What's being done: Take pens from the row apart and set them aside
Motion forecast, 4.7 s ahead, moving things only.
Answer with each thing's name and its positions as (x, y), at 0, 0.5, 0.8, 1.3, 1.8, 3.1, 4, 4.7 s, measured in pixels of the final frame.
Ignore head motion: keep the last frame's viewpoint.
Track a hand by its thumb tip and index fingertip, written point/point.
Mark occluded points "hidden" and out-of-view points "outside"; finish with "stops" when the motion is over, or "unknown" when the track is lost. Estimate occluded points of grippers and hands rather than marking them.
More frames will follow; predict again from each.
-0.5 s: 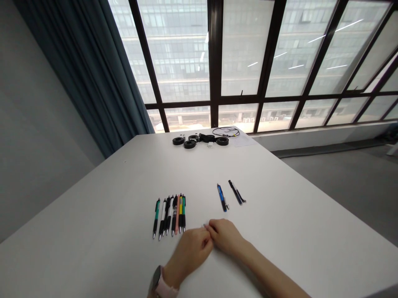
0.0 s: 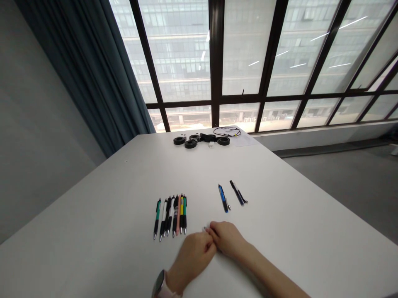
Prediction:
green pen with black grip: (185, 214) (185, 214) (185, 214) (185, 214) (185, 214) (189, 209) (214, 212) (219, 206)
left hand: (210, 240)/(210, 254) (210, 240)/(211, 254) (210, 240)/(211, 254) (211, 240)/(211, 254) (211, 240)/(212, 254) (187, 215)/(186, 204) (210, 226)/(211, 226) (207, 221)/(207, 235)
right hand: (208, 228)/(211, 235) (208, 228)/(212, 236) (208, 227)/(211, 235) (209, 228)/(212, 235) (208, 228)/(211, 235) (209, 223)/(212, 233) (213, 207)/(215, 216) (218, 203)/(219, 212)

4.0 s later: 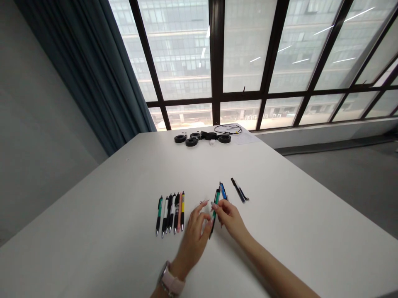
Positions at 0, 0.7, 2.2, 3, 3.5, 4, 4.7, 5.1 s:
left hand: (211, 223)/(211, 223) (208, 218)/(207, 232) (201, 209)/(206, 224) (204, 211)/(205, 226) (205, 212)/(205, 226) (206, 214)/(205, 220) (201, 210)/(201, 221) (198, 209)/(198, 221)
right hand: (213, 204)/(216, 213) (218, 200)/(220, 209) (219, 198)/(217, 205) (218, 198)/(217, 206) (218, 198)/(218, 206) (219, 197)/(217, 205) (222, 195)/(221, 201) (225, 193)/(224, 199)

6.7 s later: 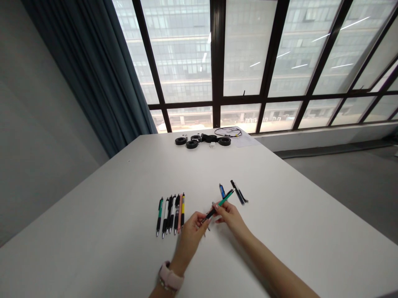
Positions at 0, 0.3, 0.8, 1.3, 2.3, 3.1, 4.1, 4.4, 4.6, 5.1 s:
left hand: (210, 219)/(207, 221) (210, 218)/(207, 224) (205, 214)/(206, 224) (205, 213)/(204, 225) (211, 219)/(209, 228) (214, 220)/(213, 228) (214, 222)/(213, 221) (214, 222)/(213, 222) (215, 223)/(213, 224) (215, 222)/(213, 226)
right hand: (213, 205)/(214, 209) (214, 204)/(214, 209) (215, 204)/(214, 208) (219, 198)/(218, 203) (219, 199)/(218, 204) stops

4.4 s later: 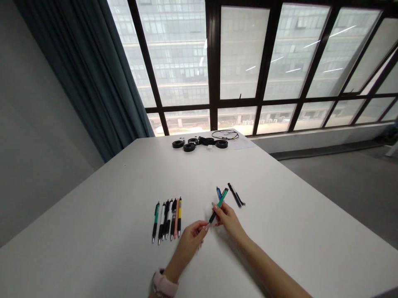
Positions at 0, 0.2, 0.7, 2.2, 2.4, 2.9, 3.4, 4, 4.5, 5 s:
green pen with black grip: (219, 205) (218, 205) (218, 206) (225, 199) (228, 197) (228, 197) (233, 194) (239, 192) (233, 194) (213, 210)
thin pen ink refill: hidden hidden hidden (214, 220) (215, 218) (215, 218) (215, 216) (200, 210) stops
left hand: (210, 226)/(210, 227) (212, 227)/(210, 228) (211, 227)/(210, 230) (213, 229)/(213, 235) (213, 229)/(213, 235) (212, 228)/(211, 236) (209, 227)/(210, 234) (199, 217)/(201, 223) stops
right hand: (214, 205)/(217, 212) (213, 204)/(217, 212) (213, 205)/(218, 213) (220, 198)/(222, 205) (222, 196)/(224, 204) (223, 195)/(224, 202) (229, 191)/(229, 198) (235, 188)/(234, 196) (228, 191)/(229, 199) (209, 209)/(214, 218)

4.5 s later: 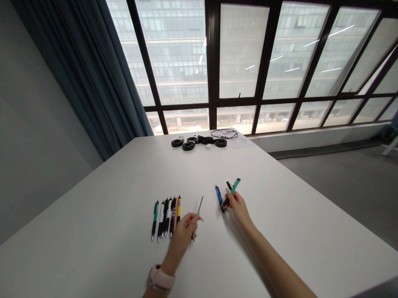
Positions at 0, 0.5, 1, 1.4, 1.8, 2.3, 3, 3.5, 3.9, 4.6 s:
green pen with black grip: (231, 193) (212, 209) stops
right hand: (227, 190)/(227, 198) (207, 208)/(212, 216) (206, 209)/(210, 219) stops

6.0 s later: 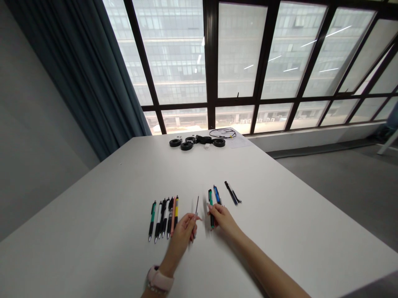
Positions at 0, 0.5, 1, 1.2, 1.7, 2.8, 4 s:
green pen with black grip: (211, 208) (214, 205) (219, 201) (225, 197) (220, 202) (215, 206) (216, 205)
thin pen ink refill: (197, 208) (188, 205) (198, 204) (204, 204) (202, 206) (200, 208) (200, 209)
left hand: (198, 215)/(198, 222) (191, 212)/(193, 217) (200, 212)/(201, 217) (206, 211)/(206, 217) (204, 214)/(204, 220) (202, 216)/(203, 223) (201, 216)/(202, 222)
right hand: (208, 203)/(210, 215) (211, 201)/(212, 212) (216, 196)/(216, 207) (221, 192)/(221, 203) (217, 195)/(217, 207) (213, 200)/(213, 211) (213, 199)/(213, 211)

